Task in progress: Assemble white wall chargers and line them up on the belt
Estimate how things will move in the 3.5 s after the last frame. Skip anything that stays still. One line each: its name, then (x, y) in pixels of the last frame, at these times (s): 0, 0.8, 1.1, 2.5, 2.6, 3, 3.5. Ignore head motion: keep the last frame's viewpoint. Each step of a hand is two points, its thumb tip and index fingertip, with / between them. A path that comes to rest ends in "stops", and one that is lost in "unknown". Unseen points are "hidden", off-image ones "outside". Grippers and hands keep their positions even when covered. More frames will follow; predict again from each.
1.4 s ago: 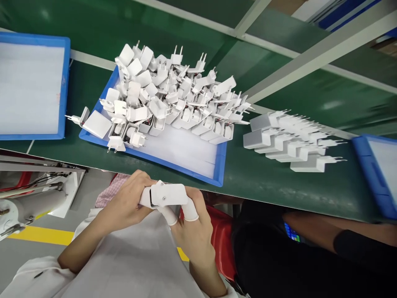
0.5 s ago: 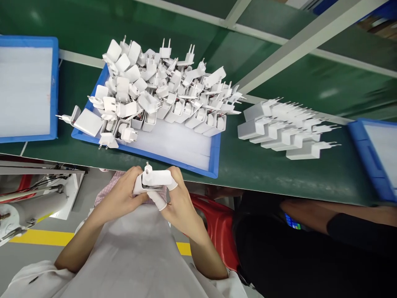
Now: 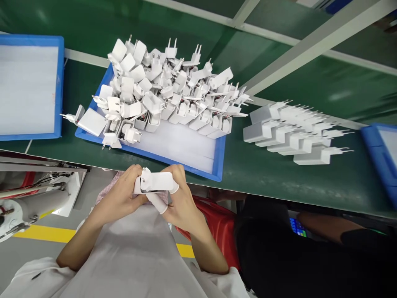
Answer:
white wall charger: (153, 182) (154, 205) (154, 205) (150, 196) (148, 201) (151, 210) (152, 193)
left hand: (148, 190)/(143, 188) (156, 207)/(155, 206) (158, 209)/(154, 205) (151, 208)/(144, 193) (153, 212)/(140, 188) (157, 224)/(148, 212) (153, 197)/(152, 186)
right hand: (153, 189)/(154, 187) (165, 216)/(161, 197) (166, 216)/(159, 197) (159, 206)/(160, 205) (160, 211)/(159, 209) (166, 219)/(161, 214) (160, 202)/(152, 197)

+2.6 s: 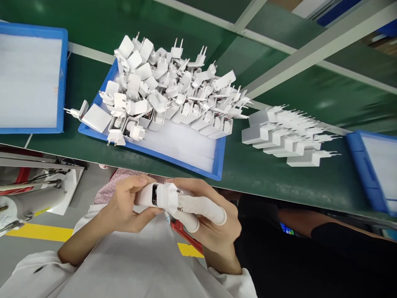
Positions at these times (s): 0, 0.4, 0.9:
white wall charger: (158, 196) (160, 206) (158, 190)
left hand: (161, 208)/(150, 184) (165, 219)/(157, 207) (158, 194)/(158, 182)
right hand: (169, 207)/(171, 204) (174, 215)/(173, 209) (166, 198)/(160, 193)

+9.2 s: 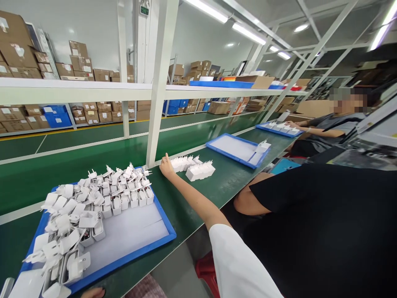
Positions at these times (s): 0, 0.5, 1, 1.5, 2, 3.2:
white wall charger: hidden hidden hidden hidden (143, 221) outside
right hand: (156, 167)/(156, 164) (160, 167)/(160, 163) (175, 204)/(172, 203) (169, 218)/(171, 214) (135, 231)/(138, 221) outside

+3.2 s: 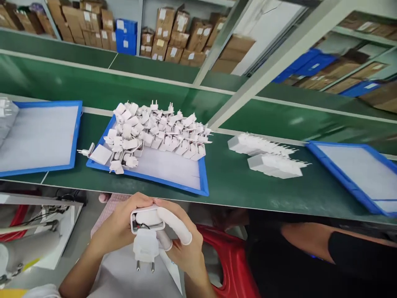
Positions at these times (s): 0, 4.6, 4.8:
white wall charger: (147, 228) (140, 193) (141, 195)
left hand: (153, 227)/(156, 204) (141, 192)/(141, 184) (140, 195)/(143, 183)
right hand: (157, 224)/(157, 205) (144, 191)/(145, 180) (145, 190)/(143, 179)

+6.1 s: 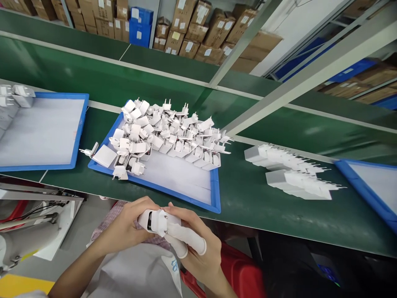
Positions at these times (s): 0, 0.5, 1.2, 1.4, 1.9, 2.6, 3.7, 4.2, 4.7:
white wall charger: (154, 222) (152, 211) (153, 208) (154, 210) (155, 209) (155, 208) (163, 202) (266, 169) (270, 168)
left hand: (157, 226)/(163, 219) (155, 213)/(161, 208) (151, 197)/(155, 199) (152, 198)/(156, 201) (151, 198)/(156, 199) (151, 198)/(157, 200) (146, 198)/(147, 189) unknown
right hand: (167, 228)/(166, 210) (158, 222)/(156, 203) (161, 202)/(155, 198) (162, 203)/(159, 198) (160, 200)/(157, 201) (157, 204)/(159, 195) (170, 206)/(167, 202) (262, 164)/(268, 165) (271, 170)/(277, 170)

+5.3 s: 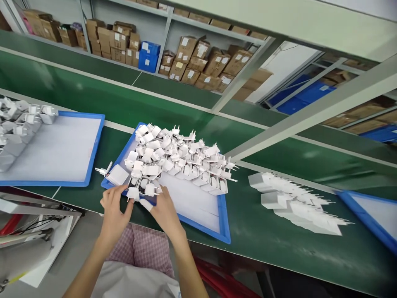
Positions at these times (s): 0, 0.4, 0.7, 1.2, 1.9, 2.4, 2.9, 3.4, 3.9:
white wall charger: (223, 186) (223, 186) (223, 186) (225, 189) (172, 262) (170, 251) (173, 251) (172, 247) (166, 236)
left hand: (128, 197)/(128, 187) (127, 196)/(129, 186) (128, 196)/(128, 187) (131, 214)/(136, 210) (170, 257)/(182, 244) (166, 255)/(176, 241) (170, 252)/(179, 239) (169, 246)/(181, 246) (162, 240)/(171, 232)
right hand: (142, 197)/(145, 184) (139, 193)/(145, 180) (159, 197)/(164, 183) (214, 189)/(226, 180) (184, 266)/(192, 248) (179, 263)/(183, 247) (182, 260)/(183, 248) (180, 250)/(185, 237) (174, 243)/(178, 235)

